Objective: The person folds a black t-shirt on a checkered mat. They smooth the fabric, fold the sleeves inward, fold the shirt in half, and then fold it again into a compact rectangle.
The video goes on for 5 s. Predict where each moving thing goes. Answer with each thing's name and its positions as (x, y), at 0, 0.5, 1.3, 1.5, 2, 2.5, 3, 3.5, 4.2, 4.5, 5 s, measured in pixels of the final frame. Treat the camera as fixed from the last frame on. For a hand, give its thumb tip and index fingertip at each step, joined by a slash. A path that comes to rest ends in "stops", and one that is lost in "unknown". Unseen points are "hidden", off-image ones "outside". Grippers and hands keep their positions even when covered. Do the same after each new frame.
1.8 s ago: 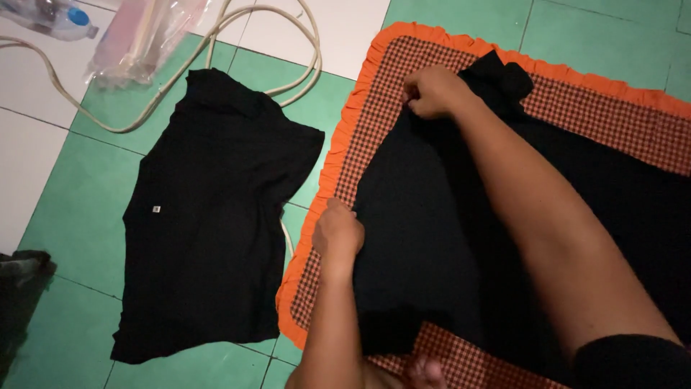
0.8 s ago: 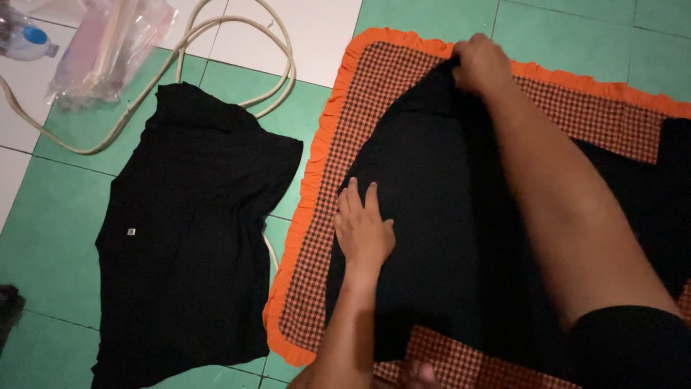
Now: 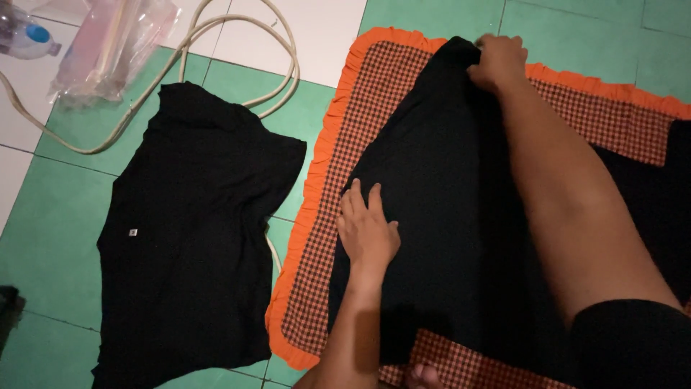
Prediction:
black t-shirt: (507, 242) (507, 242) (509, 242) (512, 239) (515, 237) (511, 239) (515, 249) (525, 261) (536, 260) (536, 262) (549, 269)
left hand: (394, 226)/(377, 185) (394, 225)/(376, 185) (392, 222)/(373, 184) (379, 216)/(357, 185) (361, 222)/(353, 209) (340, 236)/(344, 230) (333, 268)/(333, 264) (418, 334)/(407, 319) (429, 341)/(432, 314) (426, 338)/(421, 318) (482, 333)/(477, 305)
right hand: (469, 68)/(479, 41) (476, 62)/(487, 27) (431, 83)/(432, 65) (399, 134)/(399, 116) (384, 168)/(383, 132) (361, 223)/(355, 184) (360, 262)/(350, 229) (579, 350)/(587, 334) outside outside outside

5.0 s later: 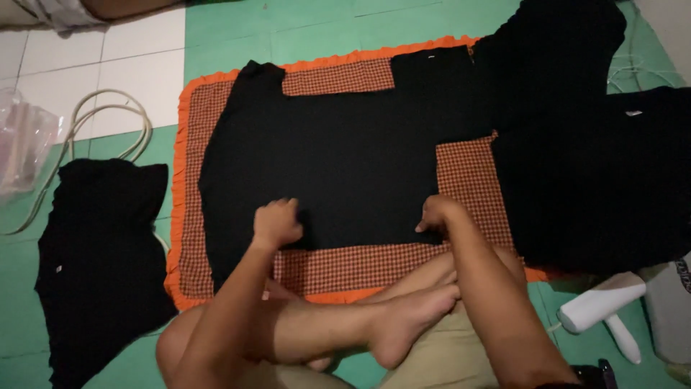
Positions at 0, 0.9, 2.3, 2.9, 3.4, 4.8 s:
black t-shirt: (321, 171) (329, 159) (329, 161) (326, 158) (319, 169) (312, 172)
left hand: (297, 227)/(293, 214) (412, 92)/(419, 88) (414, 129)/(407, 103) (438, 114)/(429, 90) (286, 239)/(292, 226) (258, 240)/(255, 236)
right hand: (418, 232)/(427, 226) (399, 221)/(413, 217) (399, 224)/(414, 222) (399, 225)/(414, 226) (401, 226)/(417, 219) (399, 244)/(388, 224)

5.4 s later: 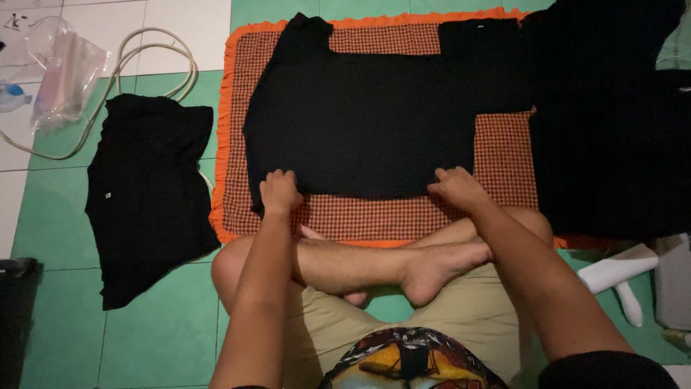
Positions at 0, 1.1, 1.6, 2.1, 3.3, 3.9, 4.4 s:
black t-shirt: (360, 125) (361, 128) (364, 123) (366, 106) (368, 95) (372, 96) (375, 92)
left hand: (292, 189)/(291, 183) (264, 203)/(259, 203) (258, 177)/(260, 183) (254, 114)/(263, 120) (321, 122)/(316, 106) (347, 114)/(348, 100) (348, 105)/(345, 97)
right hand: (440, 188)/(431, 190) (459, 193)/(447, 194) (461, 189)/(442, 184) (468, 159)/(445, 149) (440, 133)/(440, 115) (460, 112)/(463, 101) (470, 101)/(475, 94)

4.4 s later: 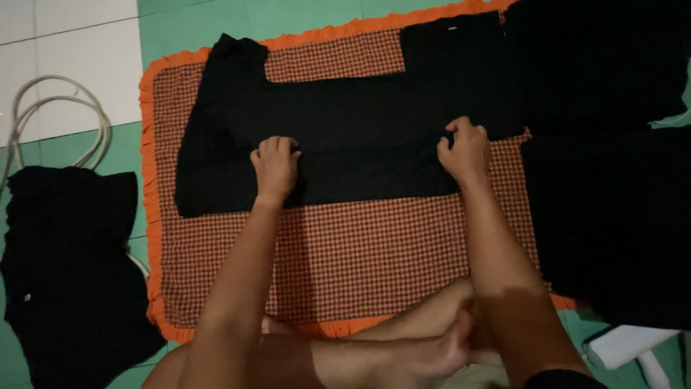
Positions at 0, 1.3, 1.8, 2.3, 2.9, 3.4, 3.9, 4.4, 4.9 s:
black t-shirt: (326, 138) (276, 151) (266, 154) (262, 157) (270, 154) (270, 152) (263, 152) (304, 145) (324, 142)
left hand: (298, 154)/(293, 146) (187, 213)/(179, 209) (182, 211)/(177, 209) (176, 215)/(174, 205) (176, 213)/(169, 208) (182, 209)/(172, 192) (182, 204)/(180, 190) (237, 209)/(226, 187) (325, 188)/(327, 169)
right hand: (447, 138)/(452, 131) (219, 136)/(229, 122) (222, 113)/(210, 116) (220, 115)/(206, 113) (224, 120)/(203, 100) (211, 118)/(200, 83) (225, 143)/(210, 128) (425, 193)/(433, 170) (443, 162)/(438, 148)

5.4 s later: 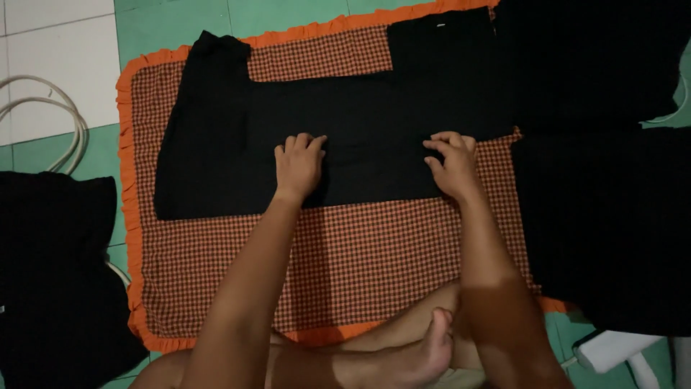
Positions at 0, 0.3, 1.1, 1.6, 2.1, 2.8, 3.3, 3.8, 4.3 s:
black t-shirt: (308, 143) (309, 145) (305, 145) (298, 143) (301, 145) (298, 147) (293, 148) (286, 150) (278, 153)
left hand: (322, 152)/(323, 139) (322, 153)/(320, 147) (349, 191)/(338, 157) (302, 184)/(280, 155) (297, 191)/(270, 157) (297, 192)/(268, 157) (225, 191)/(203, 169) (200, 202)/(165, 182) (201, 204)/(171, 184)
right hand: (428, 158)/(425, 147) (433, 158)/(430, 147) (385, 176)/(396, 141) (366, 193)/(374, 149) (379, 187)/(393, 144) (376, 193)/(382, 152) (373, 191)/(381, 150) (369, 191)/(380, 151) (256, 130)/(259, 108)

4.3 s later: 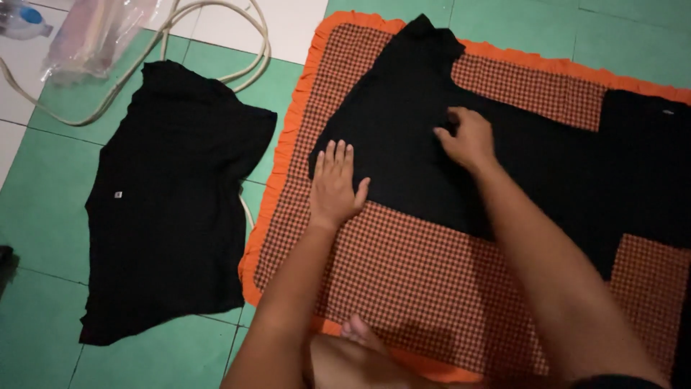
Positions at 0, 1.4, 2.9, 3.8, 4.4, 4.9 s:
left hand: (368, 180)/(350, 148) (365, 179)/(354, 151) (351, 176)/(355, 166) (329, 180)/(338, 171) (330, 182)/(334, 177) (356, 172)/(336, 140)
right hand: (436, 130)/(449, 111) (380, 100)/(386, 67) (380, 192)/(387, 175) (395, 195)/(394, 189) (391, 199)/(397, 194) (370, 192)/(376, 151)

